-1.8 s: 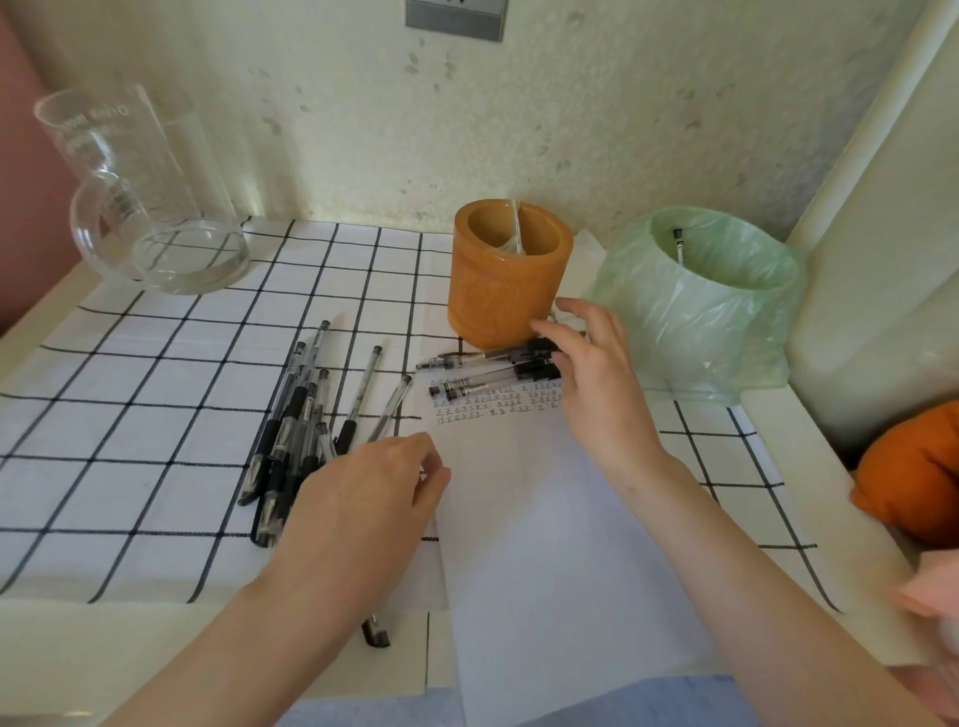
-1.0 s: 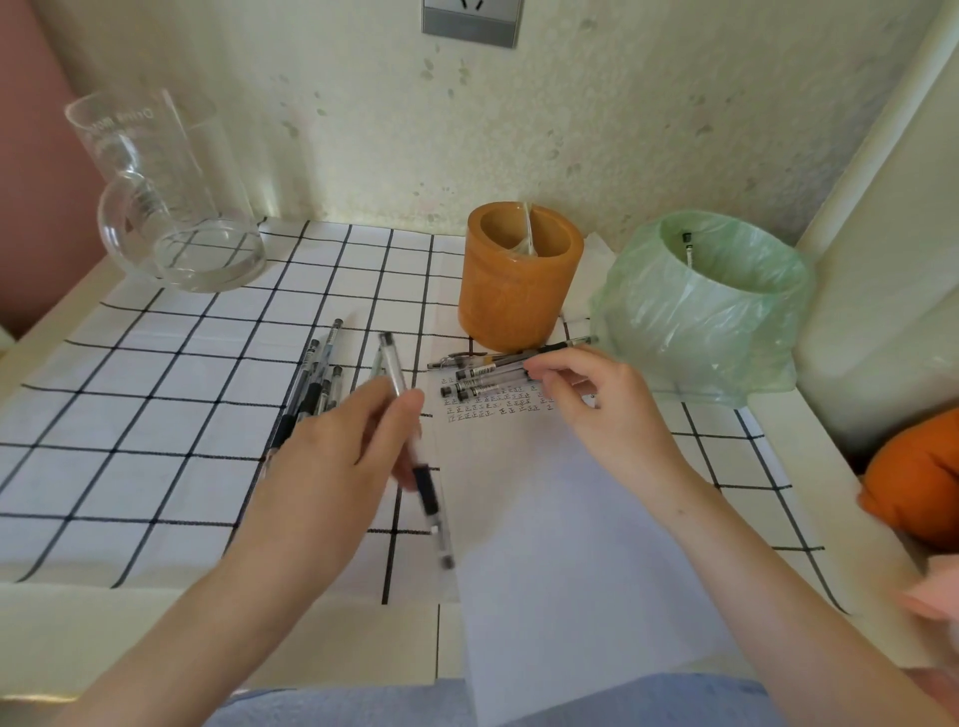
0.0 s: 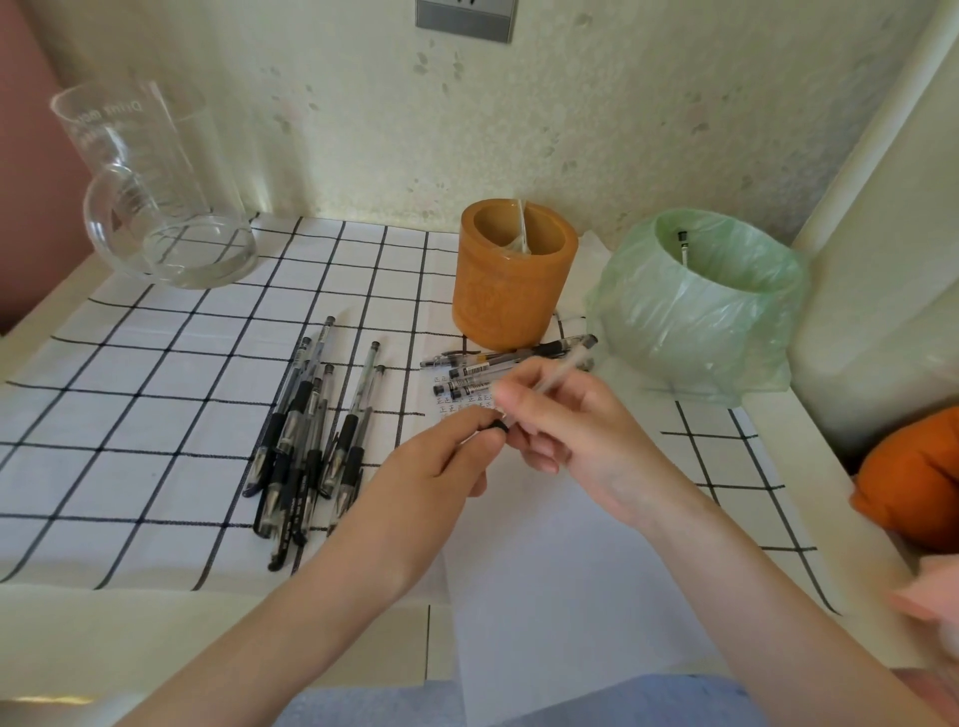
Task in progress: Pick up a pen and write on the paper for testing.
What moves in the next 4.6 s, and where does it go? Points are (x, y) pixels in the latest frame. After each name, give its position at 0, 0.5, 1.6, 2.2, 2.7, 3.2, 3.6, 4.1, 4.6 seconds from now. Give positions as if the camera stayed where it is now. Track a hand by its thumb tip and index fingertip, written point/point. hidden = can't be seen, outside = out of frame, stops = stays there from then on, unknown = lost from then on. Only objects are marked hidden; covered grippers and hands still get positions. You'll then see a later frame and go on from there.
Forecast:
clear gel pen with black grip: (524, 402) (583, 373) (658, 363) (652, 362) (652, 364) (652, 364) (652, 362) (659, 354) (621, 366)
left hand: (490, 422)/(521, 438) (521, 433)/(522, 443) (540, 544)/(528, 426) (540, 546)/(527, 426) (539, 545)/(527, 425) (540, 543)/(528, 425) (538, 544)/(526, 428) (475, 457)/(490, 393) (510, 439)/(476, 337)
right hand: (500, 385)/(507, 403) (560, 346)/(534, 359) (600, 361)/(616, 392) (596, 359)/(614, 391) (594, 364)/(614, 393) (594, 364)/(612, 393) (594, 367)/(612, 391) (585, 340)/(606, 381) (556, 353)/(592, 387)

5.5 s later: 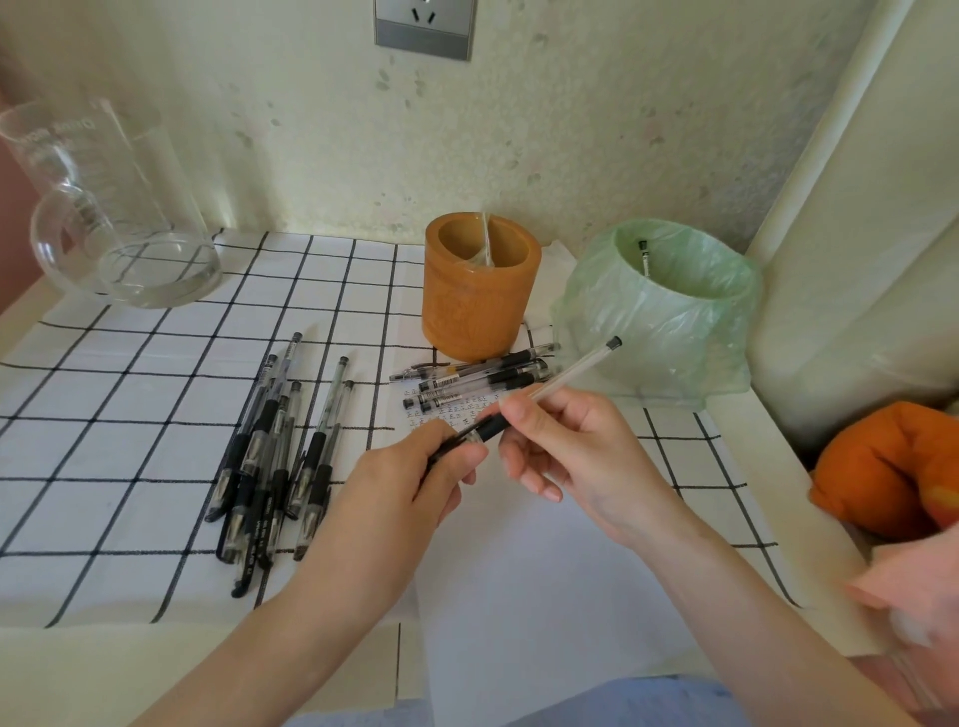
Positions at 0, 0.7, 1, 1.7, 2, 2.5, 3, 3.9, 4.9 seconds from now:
clear gel pen with black grip: (527, 400) (630, 305) (716, 170) (721, 283) stops
black gel pen with labelled barrel: (324, 465) (324, 465) (324, 465) (324, 465) (324, 465) (375, 430) (488, 422) (541, 404) (624, 373)
left hand: (480, 442)/(468, 484) (499, 432)/(501, 442) (493, 438)/(507, 442) (469, 445)/(484, 444) (356, 471)/(344, 448) (369, 434)/(364, 395) (473, 443)/(463, 443) (506, 464)/(495, 458) (504, 581)/(497, 451)
right hand: (508, 402)/(484, 425) (589, 319)/(567, 342) (718, 198)/(690, 226) (563, 355)/(545, 349) (503, 418)/(484, 417) (493, 422)/(474, 424) (497, 378)/(464, 389) (511, 387)/(523, 400) (569, 375)/(593, 396)

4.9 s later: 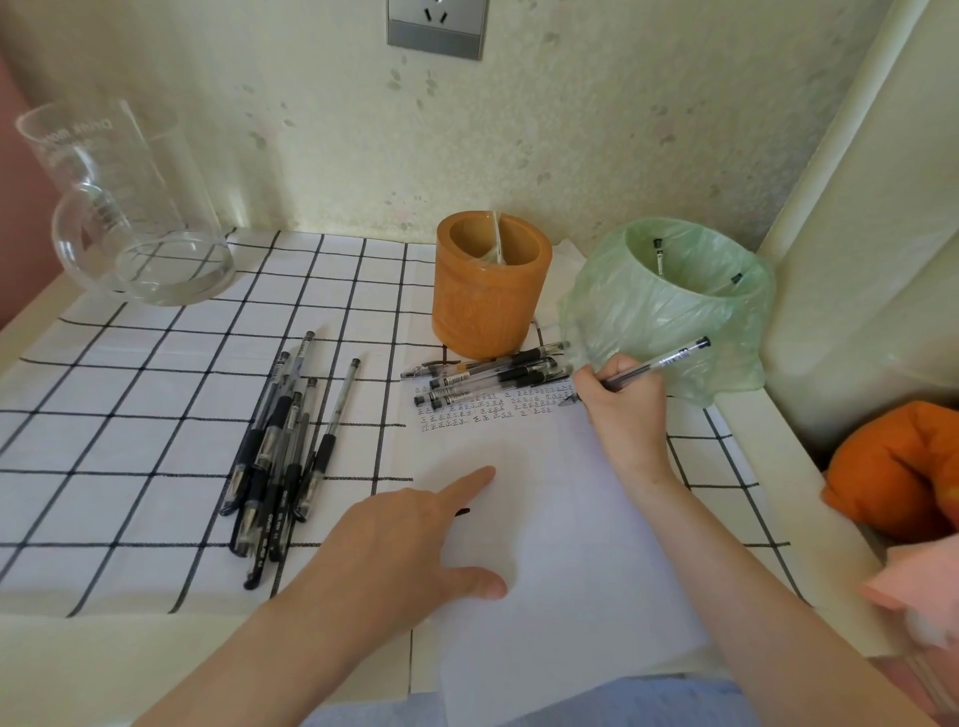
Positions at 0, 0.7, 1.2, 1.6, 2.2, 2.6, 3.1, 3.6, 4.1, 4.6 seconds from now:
black gel pen with labelled barrel: (637, 370) (630, 371) (633, 373) (634, 371) (630, 372) (633, 370) (626, 366) (556, 403) (554, 399) (530, 419)
left hand: (515, 577)/(508, 448) (515, 578)/(508, 448) (514, 576)/(507, 449) (514, 576)/(505, 449) (514, 573)/(508, 447) (513, 574)/(506, 448) (455, 440)/(464, 382) (493, 451)/(451, 330) (495, 458)/(469, 338) (489, 454)/(443, 458)
right hand: (580, 373)/(604, 394) (575, 372)/(600, 394) (576, 375)/(599, 394) (578, 376)/(604, 394) (575, 379)/(600, 395) (578, 379)/(601, 395) (573, 335)/(569, 368) (517, 386)/(558, 413) (516, 381)/(545, 402) (491, 420)/(509, 430)

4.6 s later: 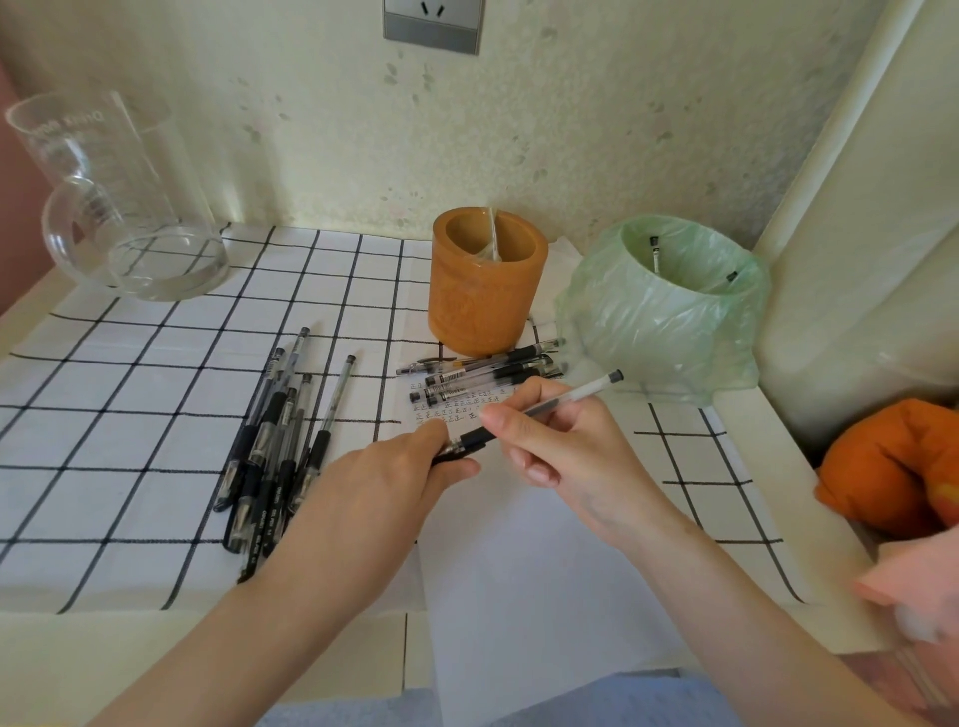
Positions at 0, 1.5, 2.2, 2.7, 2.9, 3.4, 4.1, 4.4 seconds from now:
black gel pen with labelled barrel: (524, 415) (487, 369) stops
pale-barrelled gel pen with black grip: (324, 433) (352, 398) (510, 390) (651, 369) (623, 370) (635, 365) stops
left hand: (484, 451)/(437, 455) (298, 492)/(306, 461) (466, 428)/(474, 458) (441, 451)/(479, 447) (464, 460)/(489, 442) (492, 506)/(488, 423) stops
right hand: (485, 416)/(504, 427) (553, 363)/(534, 320) (486, 395)/(471, 409) (591, 347)/(615, 354) (581, 343)/(558, 359) (578, 365)/(591, 399) (575, 366)/(602, 395) (575, 368)/(591, 401)

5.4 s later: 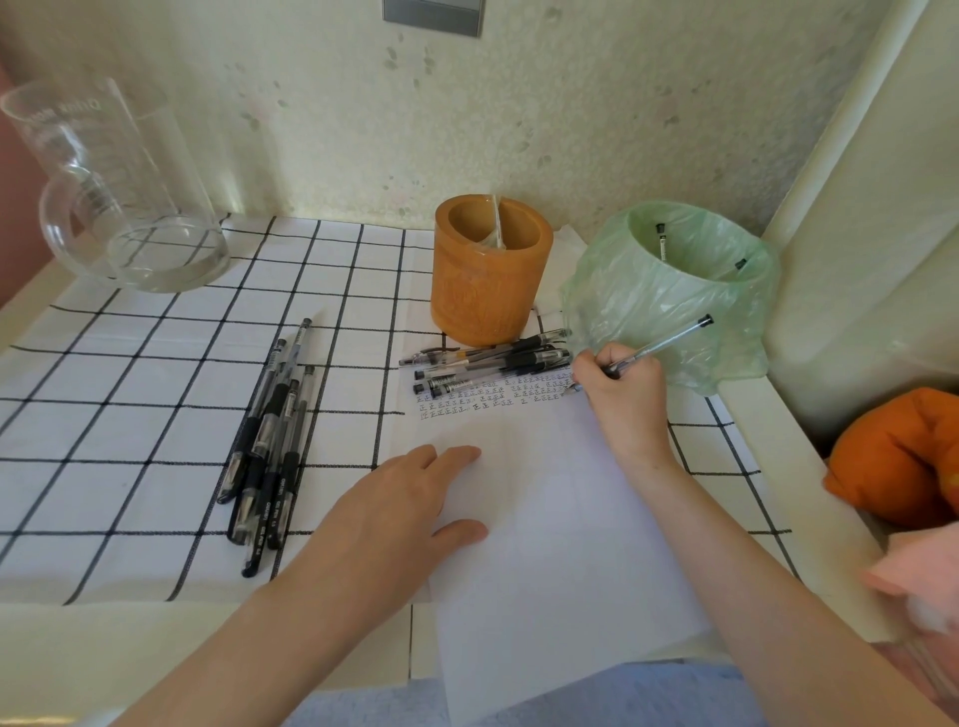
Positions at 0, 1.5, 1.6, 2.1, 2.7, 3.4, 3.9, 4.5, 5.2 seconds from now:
pale-barrelled gel pen with black grip: (638, 354) (637, 353) (638, 353) (637, 353) (640, 352) (637, 353) (660, 338) (582, 378) (524, 407)
left hand: (497, 499)/(491, 414) (498, 498)/(493, 416) (499, 499)/(493, 415) (498, 498)/(493, 416) (498, 497)/(493, 414) (497, 501)/(491, 416) (436, 427)/(470, 367) (492, 447)/(460, 331) (482, 435)/(464, 475)
right hand: (581, 358)/(596, 391) (580, 361)/(599, 387) (582, 362)/(601, 389) (581, 356)/(602, 389) (580, 364)/(602, 388) (580, 365)/(603, 382) (609, 299)/(584, 345) (517, 363)/(564, 398) (491, 408)/(477, 428)

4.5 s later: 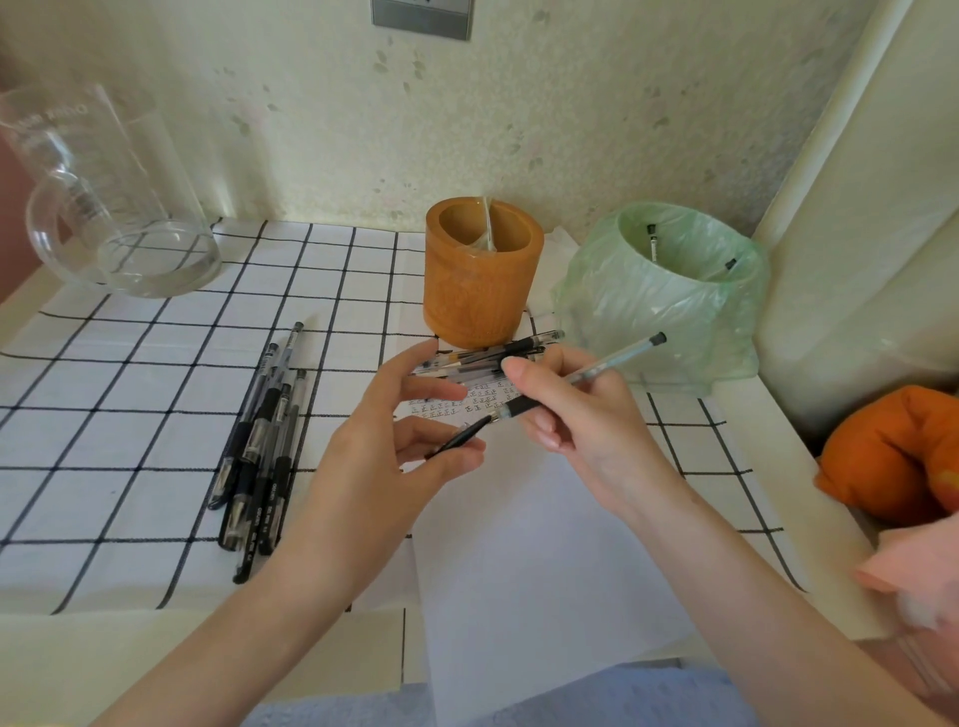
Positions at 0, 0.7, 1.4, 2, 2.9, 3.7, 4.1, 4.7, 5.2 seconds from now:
pale-barrelled gel pen with black grip: (572, 379) (515, 409) (550, 318) (472, 360) (472, 360) hidden hidden hidden hidden
blue-barrelled gel pen with black grip: (274, 391) (274, 391) (274, 391) (274, 391) (288, 379) (467, 380) (490, 391) (635, 336) (640, 359)
left hand: (483, 450)/(450, 334) (473, 437)/(455, 477) (471, 434)/(460, 447) (315, 484)/(305, 451) (228, 455)/(289, 389) (433, 428)/(461, 423) (454, 414)/(482, 436) (508, 532)/(499, 426) (501, 543)/(493, 433)
right hand: (507, 365)/(554, 399) (481, 410)/(469, 431) (513, 337)/(492, 359) (548, 352)/(525, 311) (512, 360)/(490, 350) (450, 387)/(450, 392) (463, 393)/(466, 410) (581, 325)/(583, 332) (568, 342)/(589, 389)

